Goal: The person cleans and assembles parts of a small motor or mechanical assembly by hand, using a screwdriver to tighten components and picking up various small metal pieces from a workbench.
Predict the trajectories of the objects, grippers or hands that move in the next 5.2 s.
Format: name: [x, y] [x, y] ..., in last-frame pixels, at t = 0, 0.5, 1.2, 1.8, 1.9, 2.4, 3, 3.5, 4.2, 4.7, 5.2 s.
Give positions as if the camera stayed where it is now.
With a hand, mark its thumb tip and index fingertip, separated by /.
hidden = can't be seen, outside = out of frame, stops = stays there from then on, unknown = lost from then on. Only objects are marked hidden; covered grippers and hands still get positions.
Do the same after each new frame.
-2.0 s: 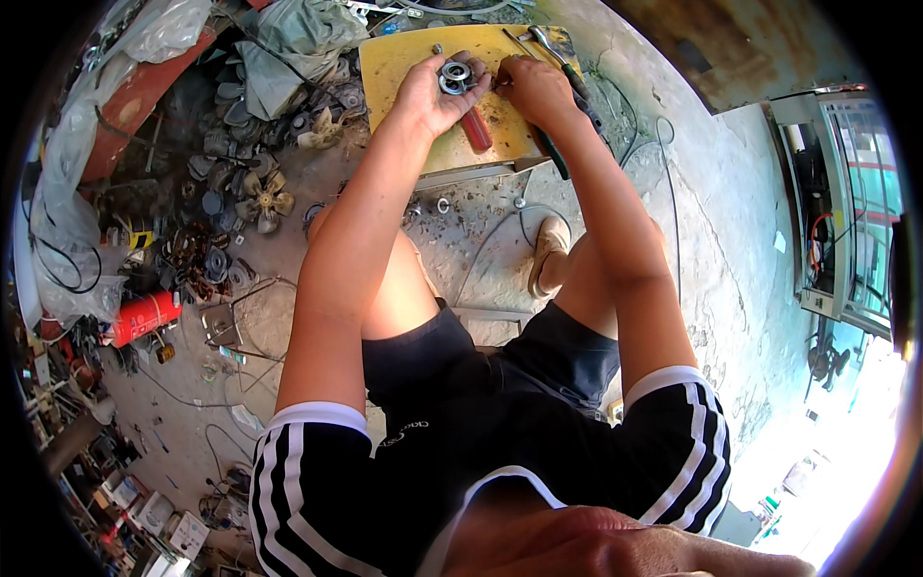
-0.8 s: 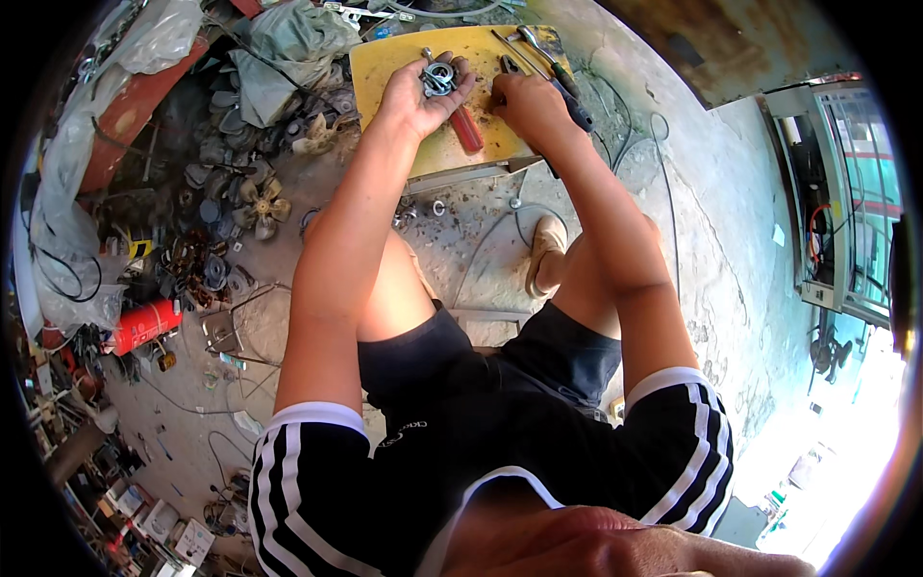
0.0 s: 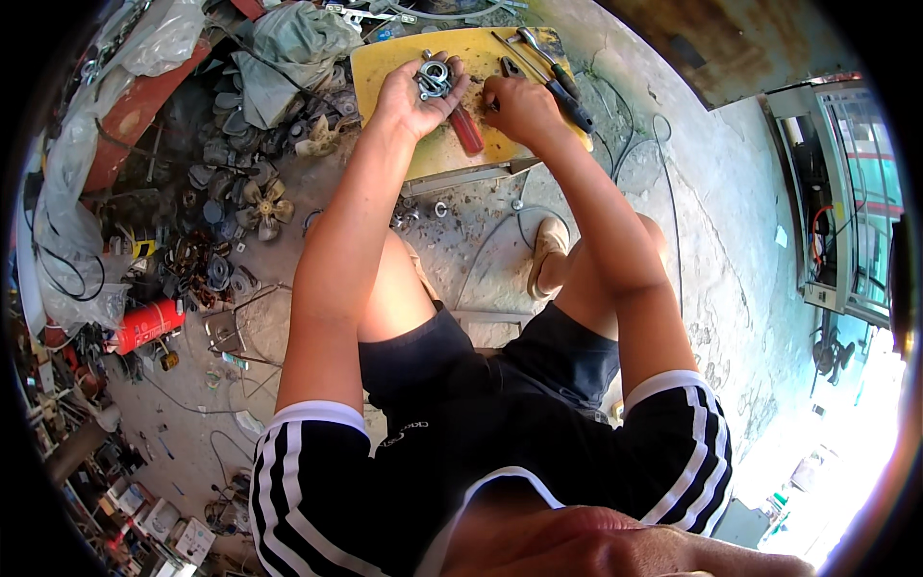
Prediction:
handful of small metal rings and screws: [433, 79] [442, 80] [272, 6] hidden hidden hidden hidden hidden hidden hidden hidden
left hand: [418, 63]/[444, 56] [429, 59]/[452, 56] outside [123, 25]/[117, 24] [118, 32]/[112, 29] unknown
right hand: [487, 113]/[492, 100] [477, 52]/[484, 46] [539, 53]/[541, 47] [551, 66]/[551, 59] [551, 64]/[550, 57] [573, 53]/[575, 44] [592, 50]/[593, 43] [620, 54]/[636, 40] [733, 168]/[746, 161] [723, 201]/[732, 193] [716, 206]/[722, 199]

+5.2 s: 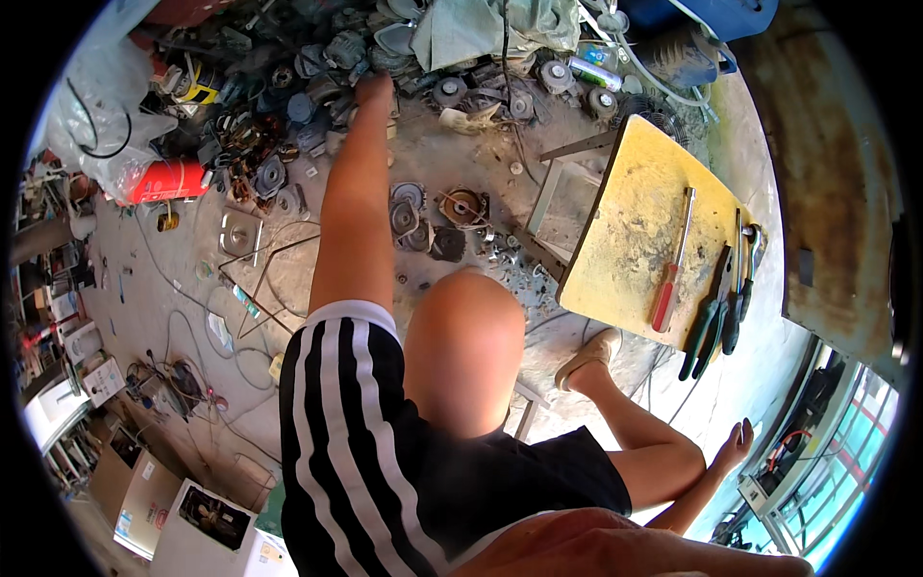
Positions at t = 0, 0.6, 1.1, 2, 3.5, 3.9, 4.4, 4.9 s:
round grey finned motor: hidden hidden hidden [389, 108] [655, 126] [715, 175] [742, 217] [729, 241]
left hand: [388, 68]/[374, 74] [390, 59]/[382, 74] [387, 59]/[380, 74] [388, 106]/[392, 128] [623, 156]/[606, 119] [706, 203]/[687, 166] [710, 250]/[723, 182] [689, 257]/[735, 230]
right hand: [739, 425]/[746, 421] [732, 420]/[737, 414] [730, 418]/[734, 412] [725, 416]/[728, 409] [724, 379]/[730, 369] [733, 381]/[743, 371] [764, 304]/[772, 292] [776, 295]/[802, 290]

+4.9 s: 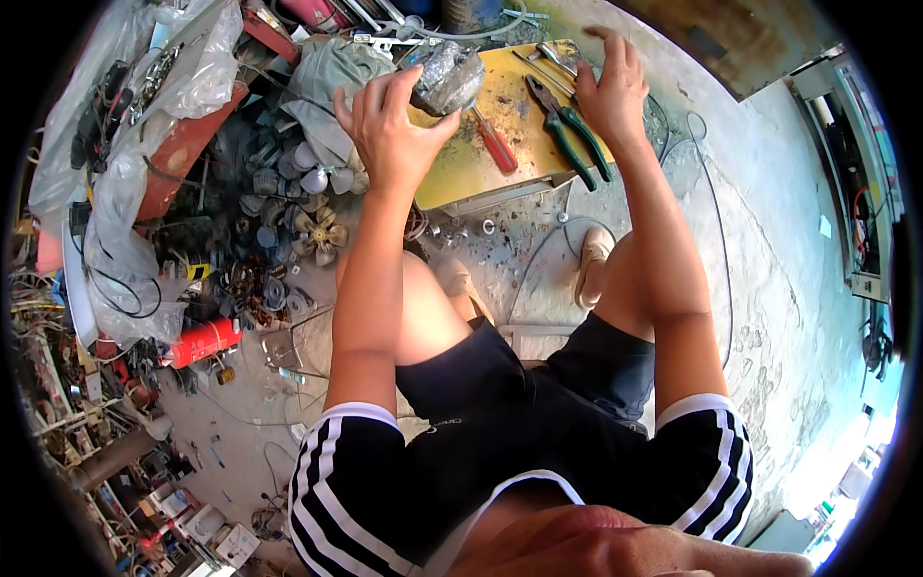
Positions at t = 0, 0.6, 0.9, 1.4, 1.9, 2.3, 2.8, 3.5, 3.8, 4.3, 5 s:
round grey finned motor: [446, 78] [437, 92] [421, 91] [432, 85] [486, 129] [471, 118] [488, 110] [483, 107] [482, 107] [485, 108] [496, 112]
red-handled screwdriver: [486, 131] [486, 131] [486, 131] [486, 126] [573, 136] [562, 136] stops
ratchet wrench with dark handle: [562, 63] [562, 63] [562, 63] [562, 63] [562, 63] [571, 75] [574, 70] [542, 93] [537, 89] [537, 94] [538, 63]
left hand: [451, 111]/[421, 73] [449, 109]/[402, 85] [413, 93]/[400, 83] [443, 101]/[405, 83] [467, 153]/[477, 103] [426, 117]/[473, 85] [444, 111]/[471, 64] [498, 141]/[463, 72] [500, 142]/[464, 73] [508, 149]/[466, 74] [511, 147]/[479, 79]
right hand: [572, 59]/[589, 32] [601, 71]/[610, 57] [572, 98]/[577, 92] [487, 142]/[507, 143] [573, 135]/[589, 134] [584, 86]/[591, 82] [580, 74]/[599, 77] [552, 99]/[546, 100] [543, 94]/[540, 83] [535, 102]/[539, 87] [528, 56]/[539, 67]

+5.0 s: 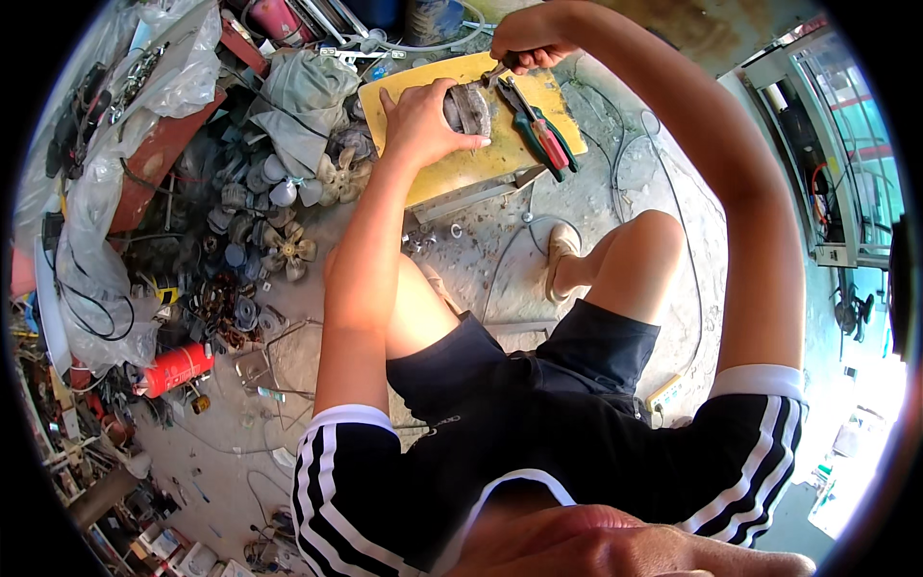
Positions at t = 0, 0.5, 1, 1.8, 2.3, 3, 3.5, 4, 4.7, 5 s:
round grey finned motor: [467, 113] [473, 120] [488, 118] [454, 112] [472, 118] [467, 122] stops
ratchet wrench with dark handle: [506, 65] [500, 59] [527, 65] [480, 100] [509, 103] [516, 76] [497, 57] [505, 109] [524, 159] [527, 147]
left hand: [482, 144]/[450, 82] [484, 151]/[453, 90] [503, 151]/[464, 90] [478, 138]/[432, 95] [495, 150]/[449, 89] [477, 151]/[446, 94] [474, 150]/[437, 101] [475, 150]/[438, 100] [473, 153]/[444, 89] [475, 153]/[449, 90]
right hand: [497, 59]/[507, 69] [488, 53]/[498, 54] [520, 73]/[521, 79] [485, 106]/[478, 95] [510, 111]/[506, 95] [510, 72]/[510, 82] [489, 59]/[497, 67] [511, 127]/[504, 107] [527, 172]/[523, 143] [524, 149]/[515, 152]

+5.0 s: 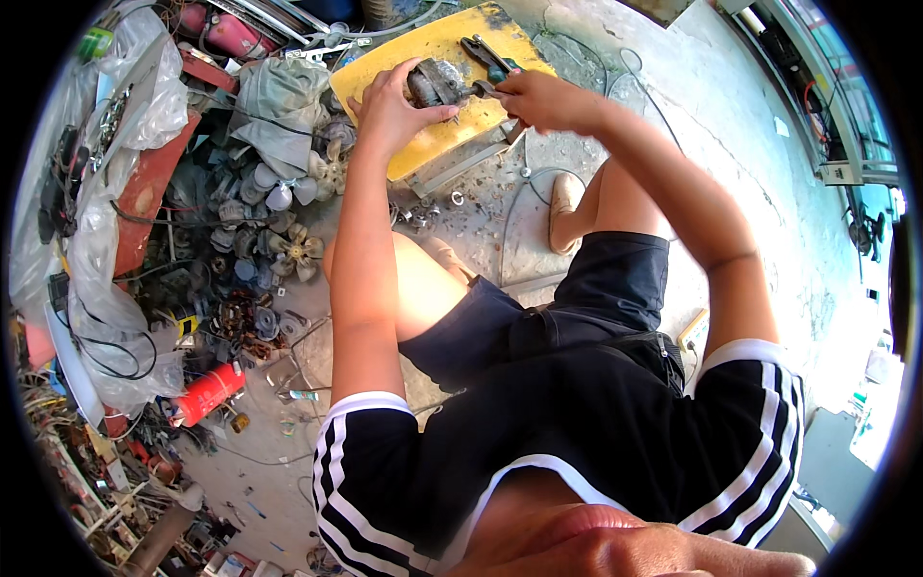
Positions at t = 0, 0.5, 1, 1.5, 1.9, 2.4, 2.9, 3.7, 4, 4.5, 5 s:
ratchet wrench with dark handle: [500, 95] [478, 84] [489, 102] [495, 110] [505, 104] [489, 79] [493, 91] [484, 74] [499, 86] [487, 92] [476, 58]
left hand: [453, 114]/[415, 60] [446, 115]/[410, 64] [447, 114]/[411, 64] [445, 112]/[412, 63] [450, 112]/[415, 62] [448, 115]/[410, 65] [450, 115]/[413, 65] [435, 91]/[410, 78] [409, 62]/[402, 60] [435, 100]/[399, 58] [441, 102]/[406, 51]
right hand: [498, 98]/[491, 104] [496, 81]/[510, 88] [505, 130]/[491, 95] [503, 135]/[496, 107] [515, 122]/[503, 89] [496, 79]/[509, 88] [509, 100]/[500, 98] [496, 107]/[489, 73] [509, 111]/[504, 79] [498, 109]/[487, 84] [481, 52]/[498, 52]

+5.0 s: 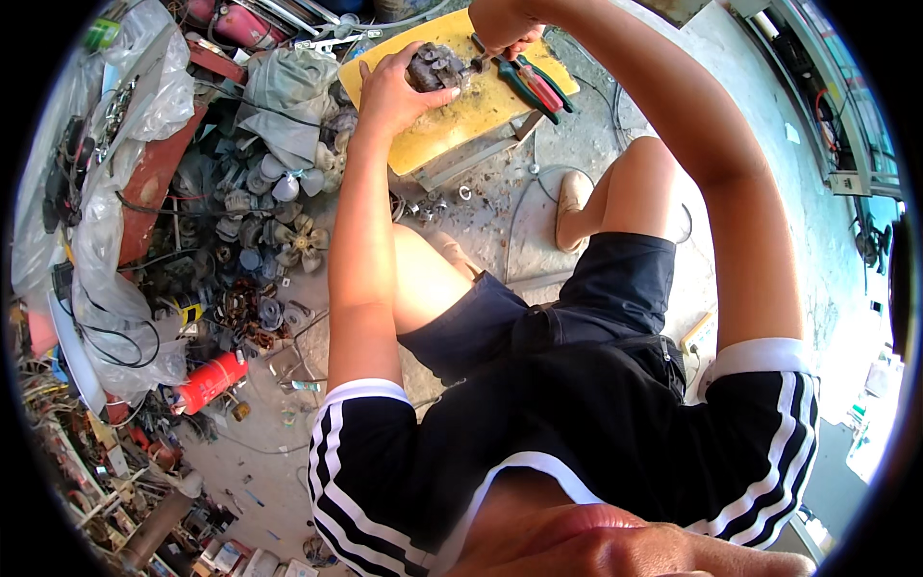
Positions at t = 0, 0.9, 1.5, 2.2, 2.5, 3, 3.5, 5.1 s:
round grey finned motor: [436, 69] [439, 70] [442, 69] [433, 73] [442, 68] [436, 68] [426, 78] [415, 77]
ratchet wrench with dark handle: [490, 53] [492, 98] [508, 88] [477, 65] [500, 96] [517, 110] [513, 109] hidden
left hand: [453, 96]/[419, 43] [451, 94]/[420, 44] [455, 96]/[422, 45] [448, 98]/[414, 47] [456, 93]/[424, 42] [454, 86]/[413, 44] [428, 68]/[394, 59] [439, 101]/[402, 49]
right hand: [496, 47]/[513, 47] [493, 123]/[496, 88] [517, 101]/[505, 73] [496, 64]/[502, 70] [505, 118]/[508, 98] [517, 125]/[517, 104] [517, 117]/[510, 96] [455, 46]/[463, 52]

